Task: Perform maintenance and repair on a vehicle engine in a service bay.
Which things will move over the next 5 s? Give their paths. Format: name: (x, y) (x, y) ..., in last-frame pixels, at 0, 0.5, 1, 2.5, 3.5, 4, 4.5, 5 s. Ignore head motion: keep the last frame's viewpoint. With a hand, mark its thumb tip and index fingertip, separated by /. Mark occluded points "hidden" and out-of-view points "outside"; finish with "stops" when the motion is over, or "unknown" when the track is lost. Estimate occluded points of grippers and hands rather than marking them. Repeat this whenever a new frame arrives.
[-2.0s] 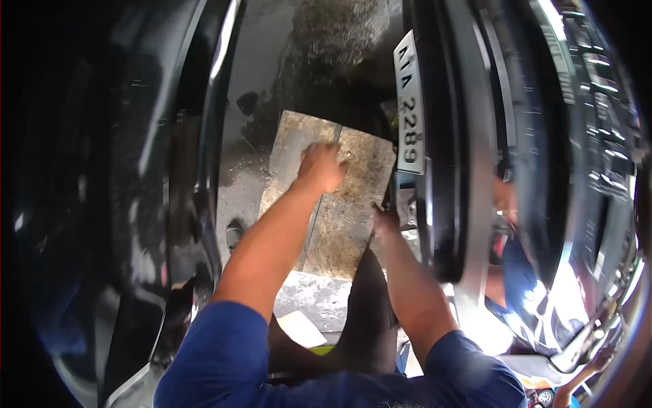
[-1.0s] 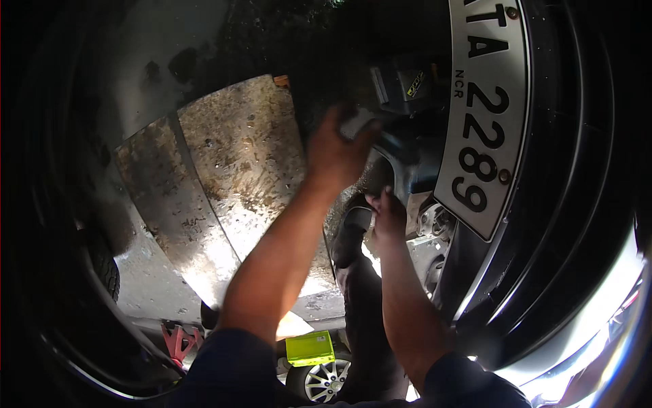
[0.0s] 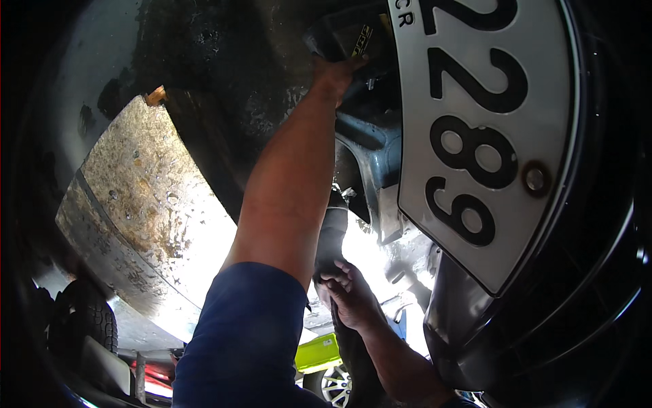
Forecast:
black and yellow toolbox: (362, 36) (359, 71) (326, 97) (331, 81) (365, 109) (329, 103) (329, 106) (318, 153)
left hand: (368, 56)/(321, 56) (334, 107)/(304, 104) (300, 147)/(286, 137) (285, 117)/(280, 115) (297, 138)/(306, 136) (318, 140)/(301, 125) (321, 165)/(285, 141) (342, 262)/(256, 233)
right hand: (326, 282)/(334, 263) (341, 268)/(345, 255) (354, 124)/(363, 115) (382, 95)/(373, 98) (423, 91)/(404, 87) (417, 65)/(398, 64) (418, 73)/(399, 70) (440, 124)/(420, 107)

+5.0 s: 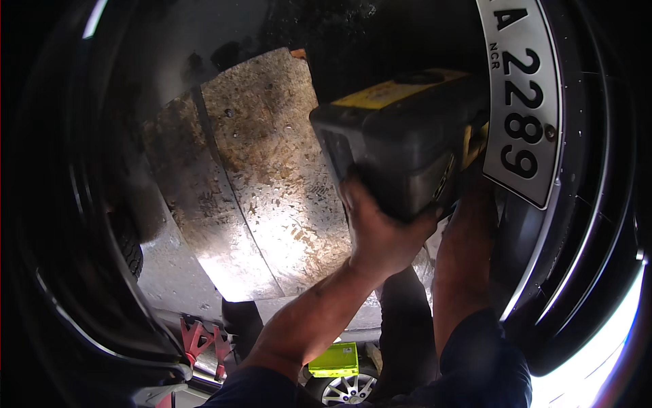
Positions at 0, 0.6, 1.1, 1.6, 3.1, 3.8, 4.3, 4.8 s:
black and yellow toolbox: (402, 138) (340, 241) (314, 251) (311, 291) (293, 380) stops
left hand: (420, 207)/(363, 162) (284, 317)/(261, 278) (246, 290)/(248, 259) (217, 276)/(228, 264) (319, 380)/(318, 369) (306, 368)/(320, 356) outside outside
right hand: (493, 140)/(478, 125) (467, 203)/(447, 178) (415, 205)/(397, 194) (386, 314)/(372, 291) (269, 390)/(263, 378) (256, 397)/(250, 393) outside outside

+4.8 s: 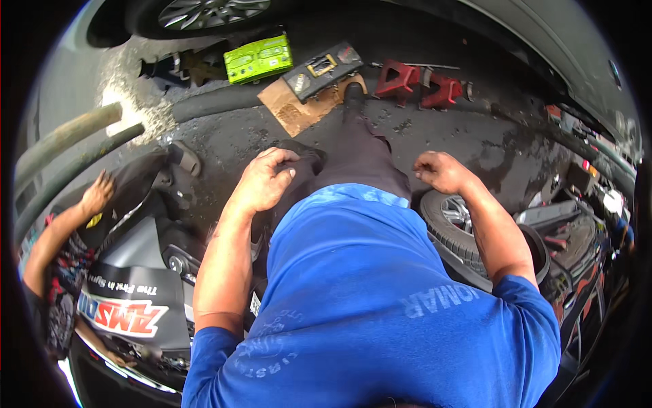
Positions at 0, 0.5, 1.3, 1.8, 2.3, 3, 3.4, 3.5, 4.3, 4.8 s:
keys on a silver carabiner: hidden hidden hidden hidden hidden hidden hidden hidden (416, 171) (453, 121)
left hand: (294, 183)/(298, 166) (303, 257)/(293, 245) (315, 257)/(306, 250) (303, 256)/(303, 248) (295, 247)/(299, 246) (296, 258)/(289, 246) (333, 177)/(338, 152) (351, 191)/(358, 171) (362, 174)/(371, 154) (411, 116)/(411, 97)
right hand: (420, 175)/(417, 168) (424, 97)/(421, 91) (380, 70)/(377, 60) (410, 106)/(407, 95) (363, 114)/(357, 102) (393, 130)/(385, 122) (396, 194)/(387, 185) (393, 203)/(384, 188) (416, 168)/(413, 166) (473, 101)/(467, 100)

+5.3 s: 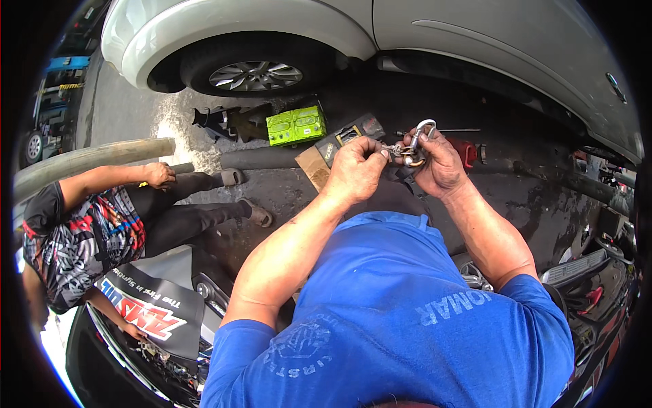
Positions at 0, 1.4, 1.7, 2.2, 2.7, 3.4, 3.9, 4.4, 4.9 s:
keys on a silver carabiner: (410, 150) (376, 174) (373, 167) (370, 164) (370, 170) (394, 149) (392, 138) (406, 140) (360, 146)
left hand: (385, 153)/(383, 157) (361, 161)/(360, 162) (365, 159)/(363, 160) (365, 158)/(365, 159) (365, 168)/(361, 167) (315, 164)/(322, 163) (323, 169)/(328, 169) (298, 161)/(303, 166) (360, 182)/(358, 188)
right hand: (422, 135)/(418, 133) (374, 170)/(375, 172) (376, 167)/(376, 166) (373, 163)/(375, 163) (370, 166)/(368, 167) (397, 142)/(395, 138) (392, 130)/(388, 125) (397, 133)/(398, 136) (363, 141)/(360, 142)

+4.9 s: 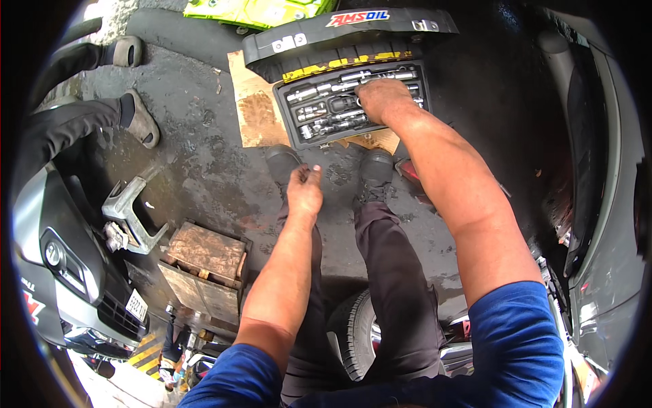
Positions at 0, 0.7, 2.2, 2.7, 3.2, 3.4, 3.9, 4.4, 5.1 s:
keys on a silver carabiner: (362, 102) (407, 182) (378, 125) (379, 122) (323, 137) (318, 138) hidden hidden (302, 129)
gray tray of sockets: (351, 103) (398, 179) (369, 124) (359, 98) stops
gray metal pipe: hidden hidden (163, 149) (78, 180) (66, 188) (73, 183) (213, 149) (248, 153) (257, 155)
left hand: (317, 165)/(309, 166) (307, 100)/(297, 99) (201, 147)/(197, 151) (104, 152)/(111, 152) (80, 157)/(87, 153) (99, 155)/(106, 152) (241, 167)/(238, 176) (262, 179)/(256, 188) (336, 102)/(349, 103)
right hand: (372, 99)/(365, 95) (421, 183)/(412, 176) (394, 129)/(382, 123) (386, 130)/(378, 113) (336, 143)/(329, 134) (330, 144)/(326, 137) (318, 139)/(313, 129) (313, 129)/(313, 125) (313, 139)/(313, 133)

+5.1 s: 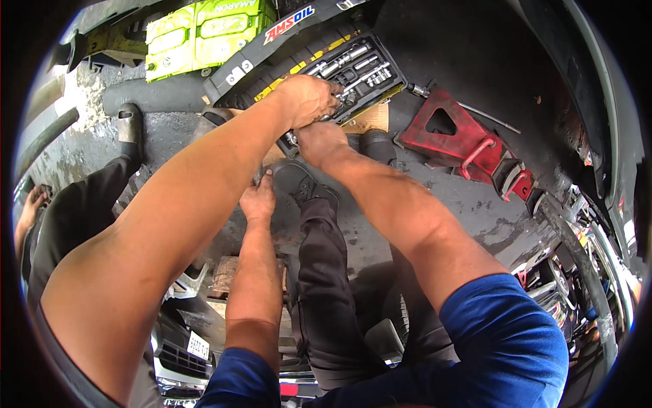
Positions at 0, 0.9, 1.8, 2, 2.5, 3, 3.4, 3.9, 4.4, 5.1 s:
keys on a silver carabiner: (292, 138) (333, 176) hidden hidden (350, 217) (333, 218) (342, 202) (338, 177) (313, 166) (302, 134)
gray metal pipe: (259, 175) (252, 149) (284, 187) (271, 187) (270, 193) (269, 199) (275, 182) (259, 152) (265, 170) (264, 165)
left hand: (311, 103)/(325, 99) (371, 128)/(369, 126) (366, 121)/(392, 125) (357, 116)/(379, 112) (377, 133)/(380, 126) (317, 137)/(324, 123) (281, 206)/(273, 215) (268, 178)/(262, 190) (279, 194)/(277, 204) (276, 189)/(274, 196)
right hand: (305, 143)/(304, 137) (328, 179)/(328, 172) (335, 225)/(331, 220) (332, 228)/(327, 223) (355, 217)/(353, 212) (335, 216)/(334, 211) (333, 194)/(334, 193) (333, 161)/(336, 162) (310, 150)/(312, 150) (305, 138)/(308, 130)

